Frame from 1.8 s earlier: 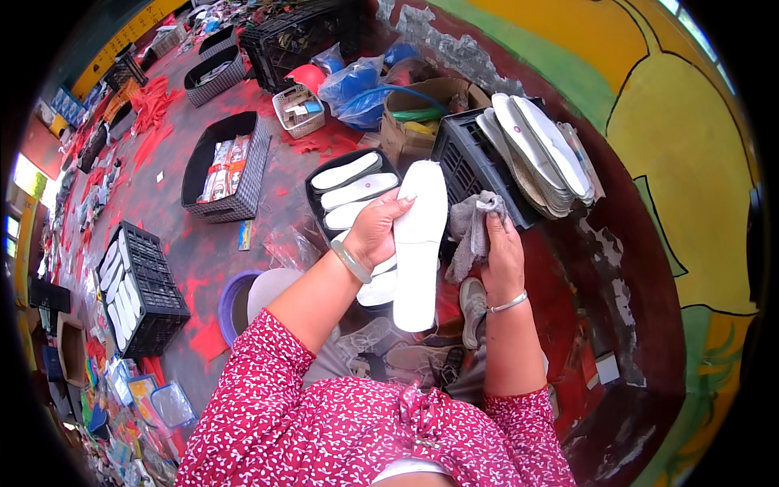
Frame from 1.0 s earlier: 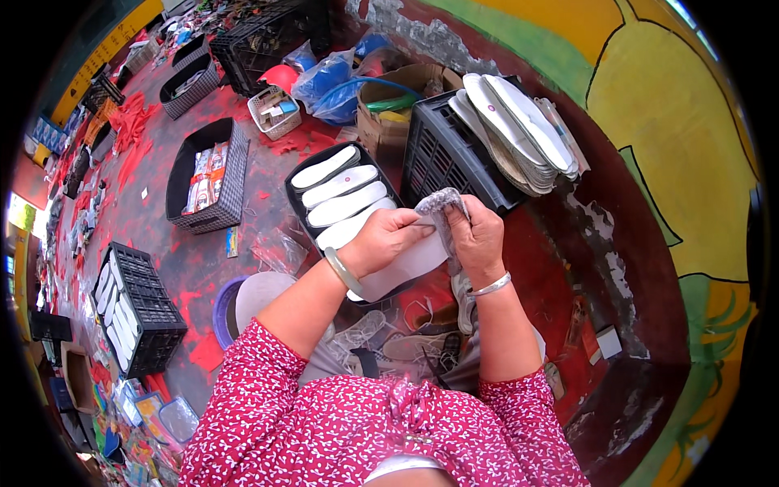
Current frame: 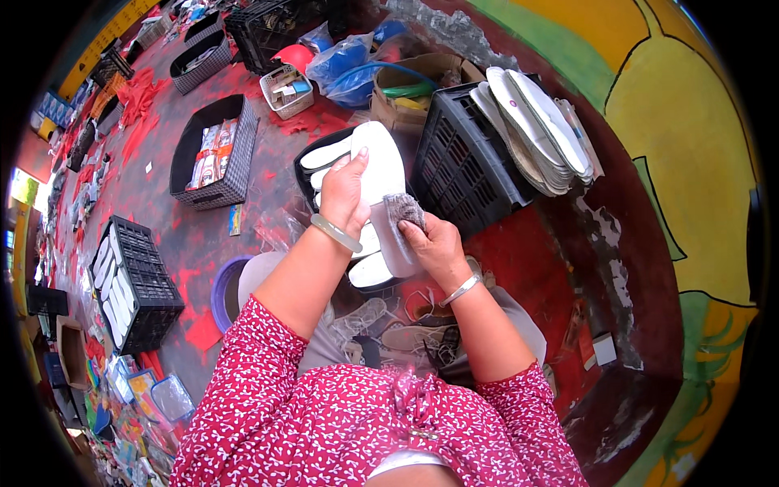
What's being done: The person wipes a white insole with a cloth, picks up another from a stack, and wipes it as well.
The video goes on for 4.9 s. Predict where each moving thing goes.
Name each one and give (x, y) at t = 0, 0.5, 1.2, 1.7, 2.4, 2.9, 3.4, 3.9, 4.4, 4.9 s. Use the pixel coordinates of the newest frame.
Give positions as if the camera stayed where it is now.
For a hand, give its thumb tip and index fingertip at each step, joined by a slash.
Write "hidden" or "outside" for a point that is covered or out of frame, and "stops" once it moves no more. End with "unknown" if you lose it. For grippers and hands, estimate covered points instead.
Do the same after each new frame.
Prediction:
grey cloth: (404, 213) (420, 215) (455, 241) (477, 221) (461, 231) (467, 226) (475, 225) (448, 233) (413, 280) (408, 275)
white insole: (386, 197) (370, 167) (313, 136) (380, 234) (381, 231) (380, 231) (395, 227) stops
left hand: (363, 149)/(376, 144) (333, 129)/(347, 122) (302, 134)/(306, 131) (378, 239)/(378, 236) (381, 240)/(386, 240) (387, 232)/(384, 237) (402, 251)/(388, 225) (397, 246)/(388, 213) (538, 146)/(557, 121) (541, 146)/(542, 134)
right hand: (402, 224)/(404, 224) (417, 219)/(408, 212) (454, 245)/(449, 239) (477, 228)/(470, 221) (461, 235)/(454, 227) (466, 230)/(458, 222) (473, 228)/(466, 221) (447, 241)/(440, 235) (438, 282)/(434, 276) (437, 280)/(430, 273)

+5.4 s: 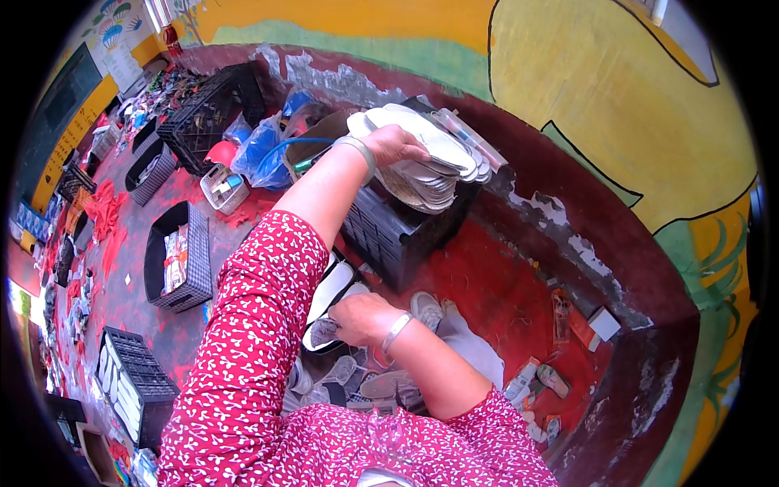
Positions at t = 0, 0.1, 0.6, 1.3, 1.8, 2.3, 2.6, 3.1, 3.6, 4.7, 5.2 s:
grey cloth: (323, 331) (323, 331) (322, 332) (324, 331) (324, 330) (323, 328) (322, 327) (415, 196) (415, 199) (336, 251) (320, 257)
white insole: hidden hidden hidden hidden hidden (414, 134) (416, 111) (409, 134) (282, 59) (282, 261) (288, 262)
left hand: (426, 158)/(424, 155) (427, 159)/(425, 155) (429, 161)/(424, 152) (457, 167)/(440, 164) (451, 156)/(439, 161) (425, 163)/(435, 159) (418, 121)/(438, 102) (412, 147)/(432, 130) (244, 61)/(246, 52) (254, 236)/(260, 221) (274, 244)/(274, 226)
right hand: (349, 328)/(347, 323) (349, 329)/(347, 324) (344, 329)/(343, 323) (346, 329)/(344, 323) (346, 328)/(341, 321) (347, 328)/(344, 323) (347, 327)/(344, 321) (430, 214)/(434, 167) (432, 210)/(438, 175) (348, 231)/(335, 223) (320, 239)/(322, 221)

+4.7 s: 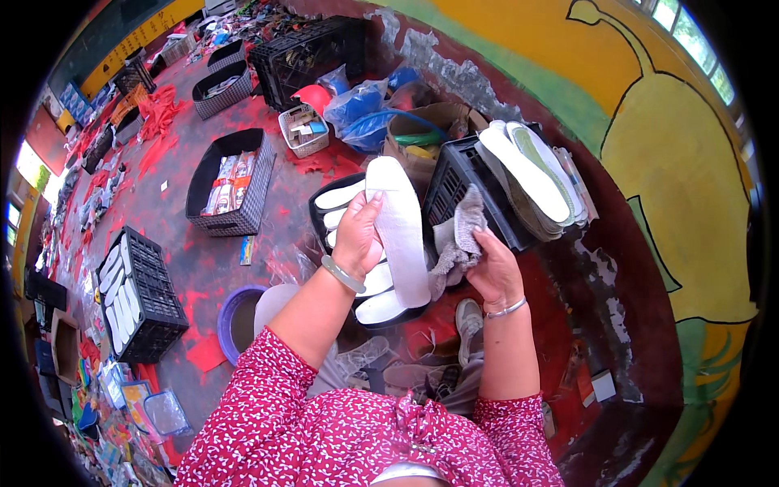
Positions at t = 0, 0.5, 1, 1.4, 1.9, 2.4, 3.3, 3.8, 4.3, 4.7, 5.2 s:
grey cloth: (458, 241) (438, 241) (444, 252) (473, 246) (464, 241) (412, 250) (445, 239) (422, 247) (399, 274) (403, 272) (452, 253)
white insole: (398, 231) (407, 235) (424, 236) (427, 267) (412, 286) (400, 272) (403, 266) (403, 257) (373, 214) (351, 201) (423, 255)
left hand: (380, 195)/(387, 182) (400, 212)/(402, 194) (427, 232)/(429, 217) (432, 261)/(441, 253) (436, 269)/(438, 272) (421, 270)/(412, 268) (429, 237)/(436, 234) (416, 216)/(420, 221) (351, 175)/(359, 182) (319, 165)/(326, 162) (427, 260)/(432, 233)
right hand: (478, 228)/(464, 215) (450, 225)/(447, 207) (445, 234)/(445, 227) (480, 225)/(481, 212) (466, 239)/(468, 230) (433, 266)/(427, 251) (456, 229)/(446, 213) (426, 240)/(423, 234) (398, 267)/(397, 259) (403, 263)/(399, 254) (466, 264)/(460, 247)

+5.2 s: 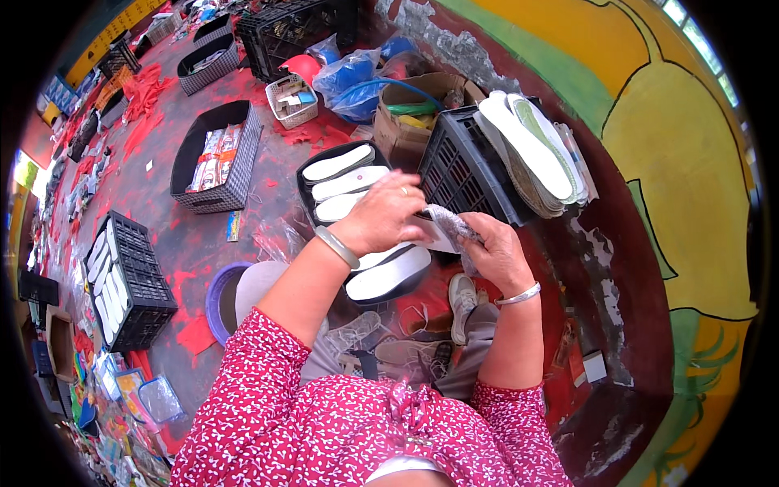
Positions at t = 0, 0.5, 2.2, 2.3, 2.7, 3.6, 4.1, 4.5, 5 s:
grey cloth: (450, 228) (475, 221) (427, 231) (423, 234) (410, 230) (422, 257) (449, 259) (468, 288) (469, 271)
white insole: (420, 229) (419, 239) (415, 227) (413, 227) (389, 211) (372, 162) (385, 138) (411, 194) (399, 179)
left hand: (423, 235)/(430, 206) (433, 234)/(428, 234) (426, 197)/(429, 199) (424, 195)/(425, 200) (384, 163)/(391, 164) (381, 164)/(386, 157) (381, 173)/(394, 158) (382, 183)/(398, 151) (368, 160)/(374, 158)
right hand: (465, 240)/(460, 222) (479, 219)/(478, 207) (445, 201)/(437, 191) (440, 204)/(433, 197) (405, 229)/(408, 228) (422, 227)/(414, 226) (461, 213)/(444, 215) (461, 242)/(452, 239) (460, 233)/(453, 230)

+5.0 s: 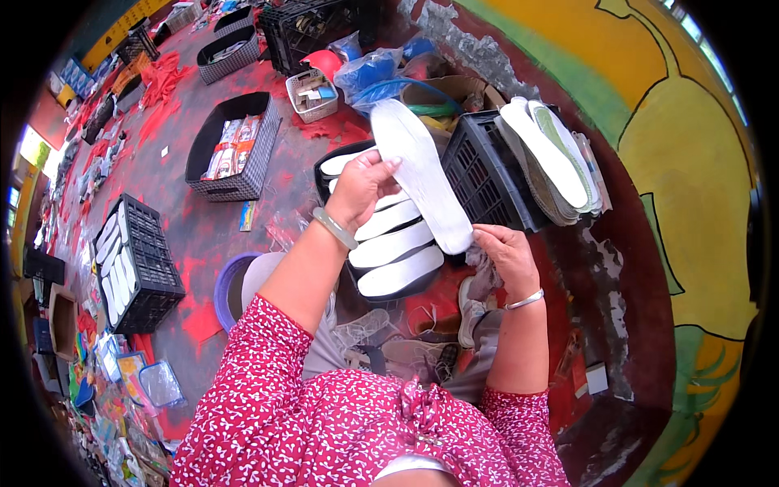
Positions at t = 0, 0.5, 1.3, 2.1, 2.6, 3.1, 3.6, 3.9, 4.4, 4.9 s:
grey cloth: (483, 273) (485, 286) (449, 304) (437, 301) (437, 301) hidden hidden hidden hidden hidden
white insole: (421, 177) (305, 139) (349, 145) (356, 157) stops
pair of white insoles with green backing: (548, 152) (548, 152) (548, 152) (548, 152) (548, 152) (548, 152) (548, 152) (553, 152) (563, 155) (565, 158)
left hand: (390, 156)/(396, 155) (284, 145)/(288, 141) (338, 157)/(339, 154) (345, 172)/(348, 171) (363, 168)/(353, 160) (369, 176)/(360, 166) (509, 158)/(525, 135) (531, 155)/(548, 152) (542, 161)/(557, 157) (553, 182)/(569, 172)
right hand: (477, 234)/(469, 231) (483, 255)/(472, 258) (444, 283)/(442, 282) (438, 279)/(437, 278) (437, 283)/(435, 282) (428, 282)/(427, 285) (416, 291)/(416, 296) (423, 290)/(425, 294) stops

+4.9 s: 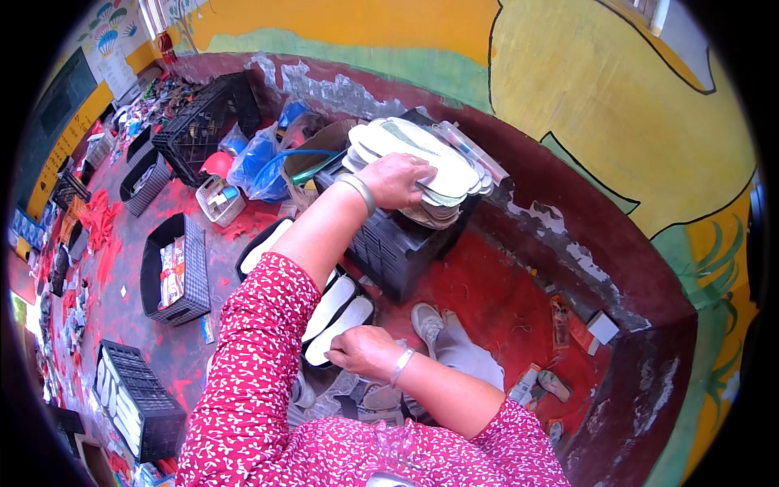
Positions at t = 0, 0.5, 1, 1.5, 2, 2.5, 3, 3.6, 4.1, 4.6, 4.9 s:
grey cloth: hidden hidden (381, 314) (358, 326) (363, 332) (360, 340) (361, 338) (355, 267) (365, 277) (379, 264) (368, 261)
pair of white insoles with green backing: (420, 159) (403, 94) (308, 278) (302, 280) (310, 277) (302, 284) (303, 279) (327, 295) (323, 303) (324, 308) (325, 312)
left hand: (417, 191)/(433, 170) (389, 108)/(400, 93) (280, 256)/(288, 239) (279, 264)/(286, 247) (288, 261)/(292, 244) (282, 261)/(284, 245) (291, 263)/(298, 246) (322, 284)/(330, 269) (323, 287)/(330, 272) stops
right hand: (331, 353)/(343, 355) (336, 347)/(346, 349) (368, 287)/(361, 288) (329, 303)/(334, 305) (335, 306)/(341, 310) (331, 315)/(331, 315) (333, 312)/(329, 312) (376, 251)/(356, 232) (379, 249)/(364, 241) (390, 244)/(394, 239) (399, 233)/(376, 230)

